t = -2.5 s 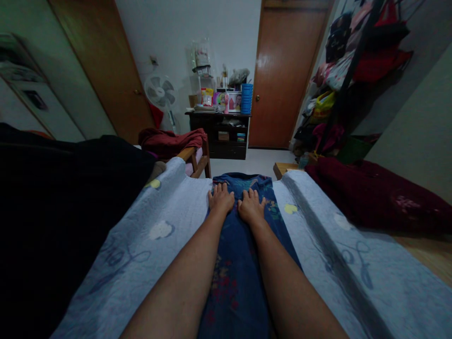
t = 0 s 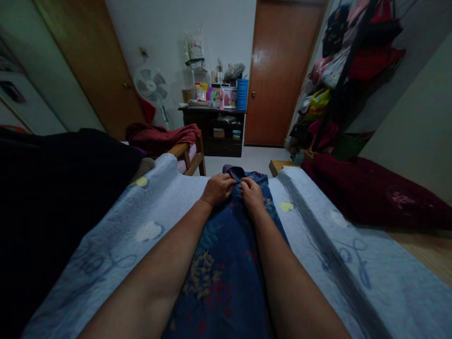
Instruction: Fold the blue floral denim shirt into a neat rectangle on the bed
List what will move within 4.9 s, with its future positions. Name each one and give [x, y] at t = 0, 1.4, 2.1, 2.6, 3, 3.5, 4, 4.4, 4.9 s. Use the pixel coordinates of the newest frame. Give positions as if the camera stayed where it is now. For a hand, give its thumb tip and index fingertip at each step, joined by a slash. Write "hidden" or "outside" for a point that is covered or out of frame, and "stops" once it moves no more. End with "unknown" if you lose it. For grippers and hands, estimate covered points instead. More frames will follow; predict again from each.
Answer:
left hand: [233, 186]/[236, 184] [216, 200]/[218, 193] [221, 201]/[222, 191] [234, 185]/[236, 183] [237, 185]/[238, 179] [218, 173]/[218, 172] [210, 183]/[215, 167] [211, 184]/[215, 170] [211, 184]/[208, 173]
right hand: [242, 182]/[239, 180] [242, 181]/[244, 184] [242, 179]/[243, 183] [243, 185]/[243, 174] [241, 182]/[238, 179] [238, 184]/[237, 178] [234, 189]/[231, 184] [232, 193]/[229, 187] [216, 206]/[214, 196]

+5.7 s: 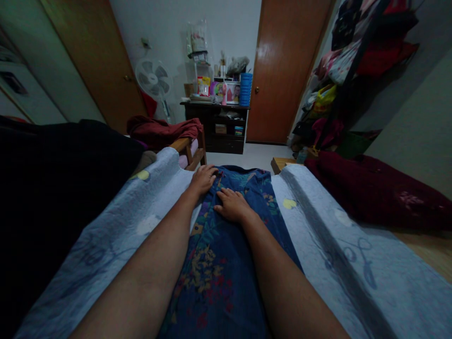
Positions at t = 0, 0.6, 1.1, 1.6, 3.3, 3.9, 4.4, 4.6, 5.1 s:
blue floral denim shirt: [231, 235] [230, 235] [230, 235] [230, 236] [235, 243] [238, 264] [242, 287] [243, 297] [243, 291]
left hand: [214, 177]/[218, 171] [210, 180]/[208, 171] [207, 207]/[205, 201] [198, 218]/[197, 223] [194, 252]/[193, 253] [171, 317]/[171, 309] outside outside outside
right hand: [214, 207]/[215, 193] [216, 209]/[214, 199] [217, 204]/[215, 193] [215, 188]/[209, 180] unknown

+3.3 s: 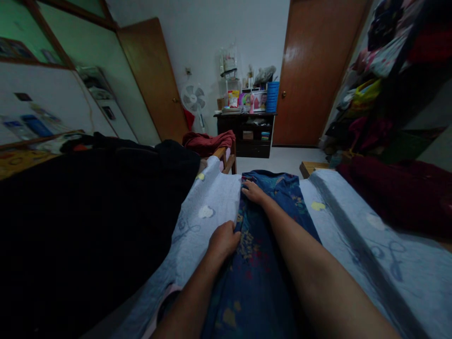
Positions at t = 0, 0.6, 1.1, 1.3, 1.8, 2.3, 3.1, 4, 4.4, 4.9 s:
blue floral denim shirt: [268, 232] [272, 243] [277, 256] [278, 260] [278, 257] [278, 245] [278, 243] [277, 249] [280, 260] [282, 275]
left hand: [238, 234]/[237, 234] [228, 268]/[227, 266] [215, 321]/[218, 281] outside/[220, 286] outside/[219, 313] [236, 221]/[235, 224] [248, 223]/[251, 214] [245, 265]/[240, 239] [241, 329]/[259, 305] outside

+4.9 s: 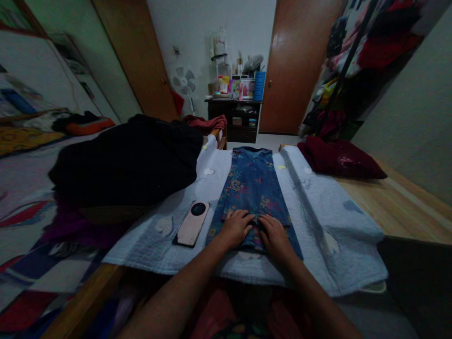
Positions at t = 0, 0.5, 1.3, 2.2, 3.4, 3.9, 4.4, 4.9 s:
left hand: [251, 227]/[255, 217] [251, 222]/[255, 217] [249, 215]/[253, 213] [246, 217]/[247, 219] [255, 205]/[255, 194] [250, 211]/[255, 204] [251, 235]/[254, 220] [253, 239]/[254, 219]
right hand: [262, 231]/[257, 219] [261, 224]/[257, 221] [260, 220]/[257, 219] [259, 224]/[252, 216] [259, 226]/[251, 216] stops

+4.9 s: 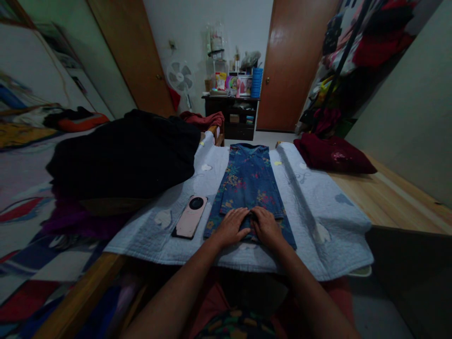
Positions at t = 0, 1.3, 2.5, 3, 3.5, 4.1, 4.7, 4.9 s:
left hand: [249, 231]/[251, 212] [253, 236]/[253, 213] [255, 235]/[253, 213] [254, 251]/[253, 213] [254, 241]/[252, 216] [253, 236]/[253, 215] [244, 227]/[243, 211] [244, 228]/[237, 210]
right hand: [255, 220]/[250, 212] [264, 209]/[270, 199] [275, 229]/[276, 214] [271, 235]/[268, 221] [262, 244]/[257, 222] [258, 228]/[254, 220] [248, 226]/[250, 209] [248, 227]/[251, 210]

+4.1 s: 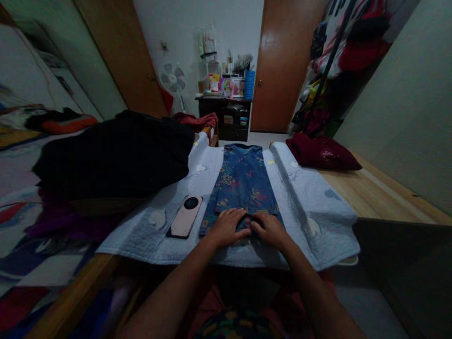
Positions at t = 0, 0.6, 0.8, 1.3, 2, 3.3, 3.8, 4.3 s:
left hand: [248, 232]/[247, 212] [239, 224]/[238, 209] [239, 225]/[232, 208] [237, 226]/[238, 210] [228, 226]/[219, 209] [248, 226]/[252, 213] [252, 230]/[252, 213] [249, 231]/[252, 213]
right hand: [252, 224]/[248, 217] [243, 223]/[245, 207] [243, 224]/[245, 207] [242, 219]/[238, 207] [240, 221]/[238, 207] [260, 212]/[265, 200] [266, 220]/[271, 204] [273, 225]/[276, 209]

